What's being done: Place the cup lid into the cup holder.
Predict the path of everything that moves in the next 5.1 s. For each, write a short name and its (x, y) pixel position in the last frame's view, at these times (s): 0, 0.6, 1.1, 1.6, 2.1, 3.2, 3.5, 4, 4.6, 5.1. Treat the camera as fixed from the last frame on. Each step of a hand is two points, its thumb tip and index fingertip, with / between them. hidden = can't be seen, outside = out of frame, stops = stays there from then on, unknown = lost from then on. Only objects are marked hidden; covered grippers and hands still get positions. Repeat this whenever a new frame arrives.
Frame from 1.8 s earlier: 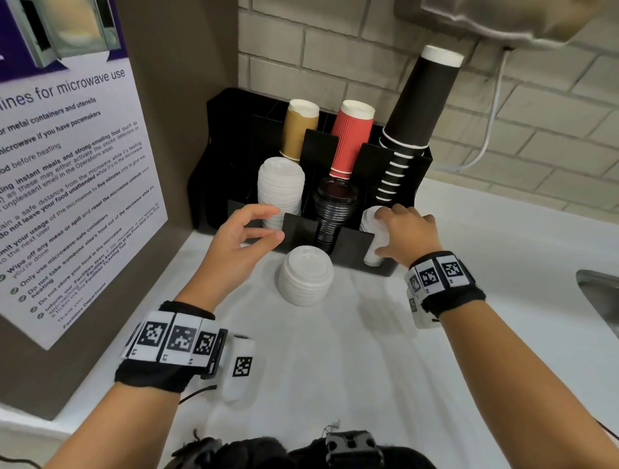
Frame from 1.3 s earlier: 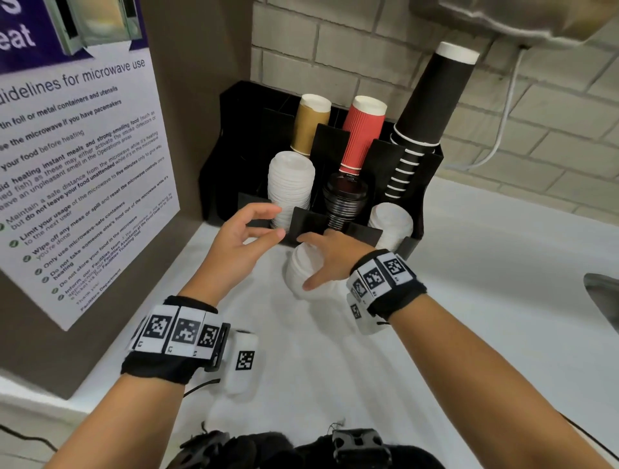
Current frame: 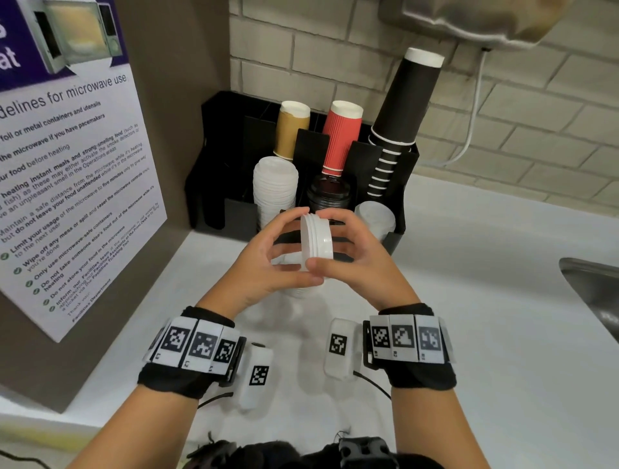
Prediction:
small stack of white cup lids: (316, 242) (377, 198) (370, 210) (366, 208) (374, 211) (374, 211) (374, 211) (374, 211) hidden hidden
small stack of white cup lids: hidden (303, 263) (303, 263) (303, 263) (292, 268) (307, 235) (309, 236) (384, 190) (371, 199) (371, 198)
left hand: (326, 281)/(312, 207) (280, 239)/(269, 201) (279, 238)/(273, 206) (278, 236)/(272, 205) (271, 238)/(271, 214) (319, 276)/(300, 207) (321, 278)/(298, 205) (281, 247)/(275, 210) (277, 243)/(274, 213) (275, 245)/(273, 215)
right hand: (303, 264)/(315, 216) (370, 215)/(375, 179) (369, 230)/(366, 188) (363, 224)/(359, 192) (294, 295)/(285, 250) (297, 259)/(308, 210) (299, 259)/(307, 212) (374, 204)/(384, 173) (367, 219)/(369, 184) (366, 216)/(366, 186)

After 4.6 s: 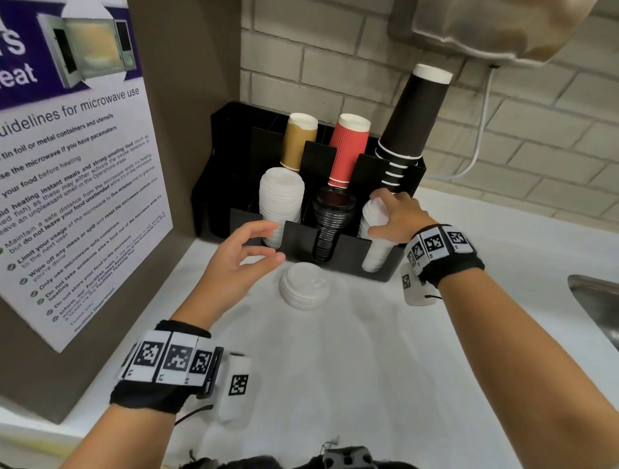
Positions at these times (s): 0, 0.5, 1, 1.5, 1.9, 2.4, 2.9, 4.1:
small stack of white cup lids: (306, 281) (306, 281) (306, 281) (306, 281) (306, 281) (293, 283) (305, 256) (389, 205)
left hand: (282, 256)/(280, 225) (280, 257)/(279, 227) (277, 255)/(275, 225) (284, 256)/(283, 226) (275, 255)/(275, 230) (261, 252)/(262, 230) (297, 275)/(284, 228) (268, 257)/(262, 227)
right hand: (372, 232)/(375, 197) (371, 229)/(372, 198) (369, 231)/(366, 199) (381, 250)/(377, 200) (313, 270)/(308, 239) (293, 310)/(287, 266) (296, 280)/(293, 234) (376, 221)/(386, 184)

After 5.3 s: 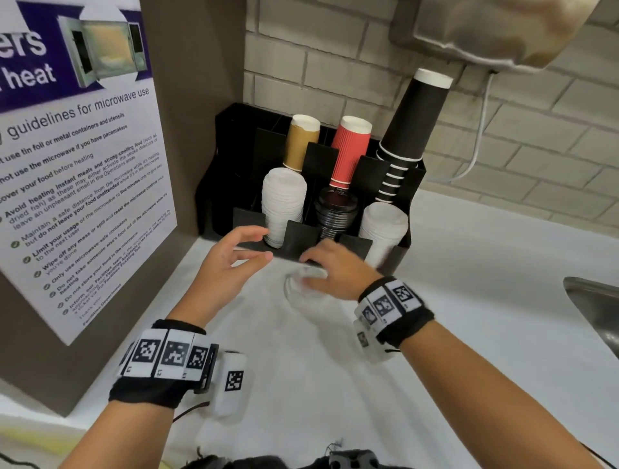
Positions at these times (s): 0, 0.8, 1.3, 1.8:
small stack of white cup lids: (305, 287) (368, 211) (385, 210) (381, 214)
left hand: (269, 253)/(270, 230) (244, 258)/(246, 238) (240, 261)/(242, 242) (245, 259)/(247, 238)
right hand: (301, 280)/(299, 256) (355, 217)/(360, 186) (376, 218)/(374, 191) (368, 218)/(375, 193)

